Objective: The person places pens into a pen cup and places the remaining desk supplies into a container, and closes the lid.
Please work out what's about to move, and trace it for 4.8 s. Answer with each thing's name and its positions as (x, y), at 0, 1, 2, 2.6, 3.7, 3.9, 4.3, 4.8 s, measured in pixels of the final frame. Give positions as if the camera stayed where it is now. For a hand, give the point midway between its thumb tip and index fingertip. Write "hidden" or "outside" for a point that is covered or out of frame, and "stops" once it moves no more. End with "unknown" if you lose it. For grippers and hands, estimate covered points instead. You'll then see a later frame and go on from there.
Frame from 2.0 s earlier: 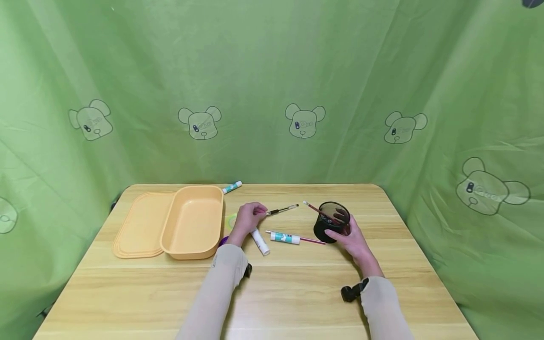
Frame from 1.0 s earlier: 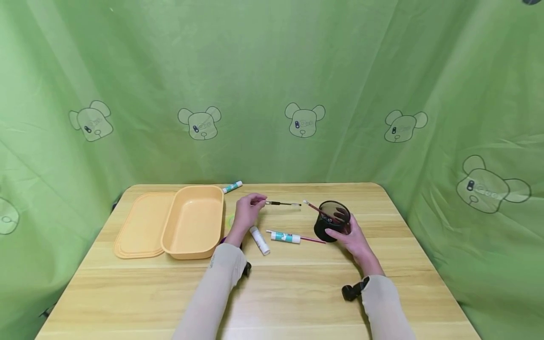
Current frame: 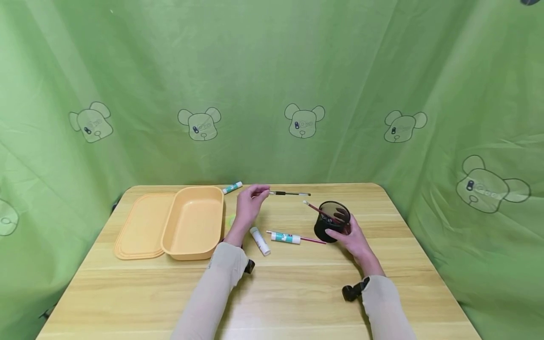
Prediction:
black gel pen: (290, 194) (303, 200) (320, 210) (322, 208) (296, 209) (296, 209) (290, 206) (289, 207)
left hand: (283, 188) (298, 191) (312, 196) (314, 198) (304, 202) (309, 207) (306, 216) (294, 210)

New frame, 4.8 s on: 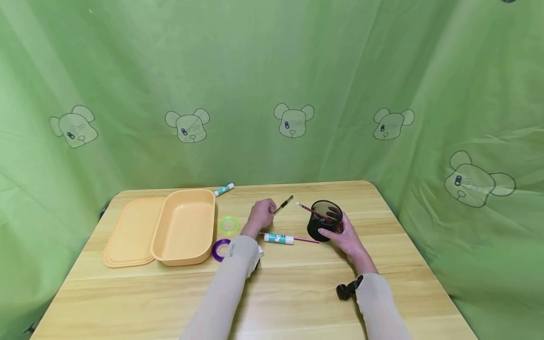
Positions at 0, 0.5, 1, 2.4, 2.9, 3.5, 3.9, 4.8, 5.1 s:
black gel pen: (281, 207) (281, 199) (279, 189) (289, 196) (289, 198) (294, 202) (296, 206) stops
black mesh pen cup: (325, 221) (325, 221) (324, 222) (306, 220) stops
left hand: (287, 210) (290, 206) (294, 196) (308, 200) (309, 199) (311, 202) (311, 203) (303, 202) (296, 202)
right hand: (338, 218) (337, 218) (337, 218) (319, 216) stops

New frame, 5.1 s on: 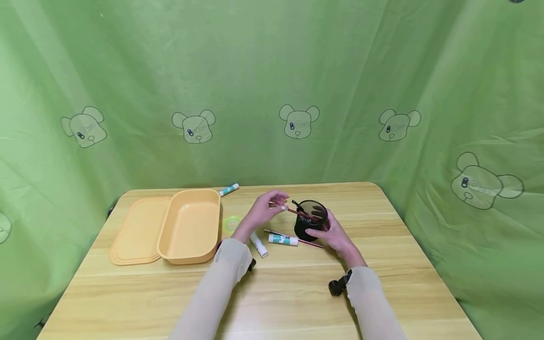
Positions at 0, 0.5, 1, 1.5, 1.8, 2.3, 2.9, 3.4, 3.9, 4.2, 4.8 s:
red pencil with eraser: (295, 239) (295, 239) (294, 238) (294, 238) (294, 239) (292, 238) (290, 234) (288, 228) (281, 220) (278, 212) (272, 194)
left hand: (300, 202) (290, 223) (285, 228) (285, 230) (284, 230) (282, 230) (282, 221) (282, 210) (280, 197) (276, 189) (268, 172)

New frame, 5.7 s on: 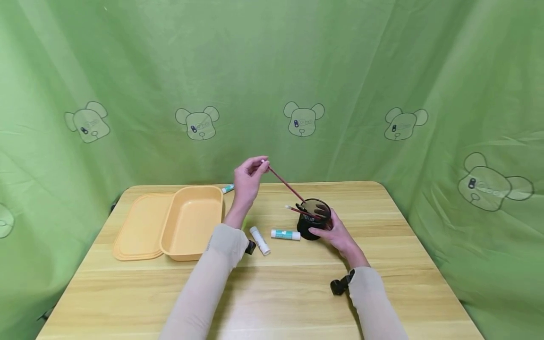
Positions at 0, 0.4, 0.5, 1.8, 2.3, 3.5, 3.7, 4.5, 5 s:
red pencil with eraser: (284, 181) (294, 191) (296, 193) (307, 207) stops
left hand: (281, 161) (295, 168) (298, 170) (312, 190) (307, 190) (267, 186) (245, 187) (186, 203) (187, 209)
right hand: (327, 216) (327, 216) (327, 216) (327, 216) (327, 216) (326, 217) (330, 216) (341, 203) (271, 222)

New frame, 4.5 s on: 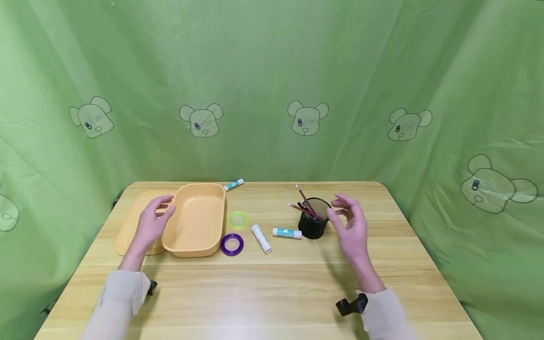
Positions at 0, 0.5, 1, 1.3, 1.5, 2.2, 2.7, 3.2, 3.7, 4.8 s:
white glue stick: (262, 239) (262, 239) (260, 237) (257, 238) (255, 239) (254, 240) (251, 235) (245, 228) (231, 220) (192, 208)
right hand: (344, 203) (274, 221) (269, 227) (266, 232) (264, 234) (266, 230) (263, 225) (259, 218) (246, 211) (210, 202)

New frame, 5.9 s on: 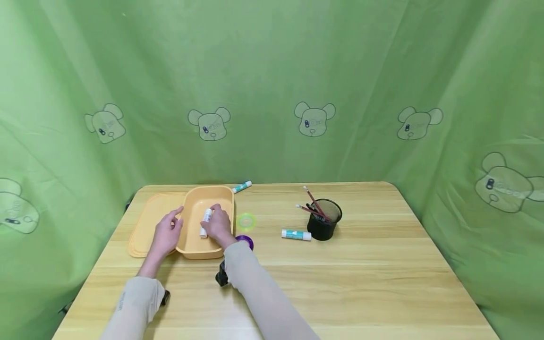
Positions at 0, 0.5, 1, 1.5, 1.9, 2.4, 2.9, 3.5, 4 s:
white glue stick: (206, 223) (193, 224) stops
right hand: (220, 215) (221, 214) (218, 209) (232, 201) (256, 203) (260, 211) (258, 217) stops

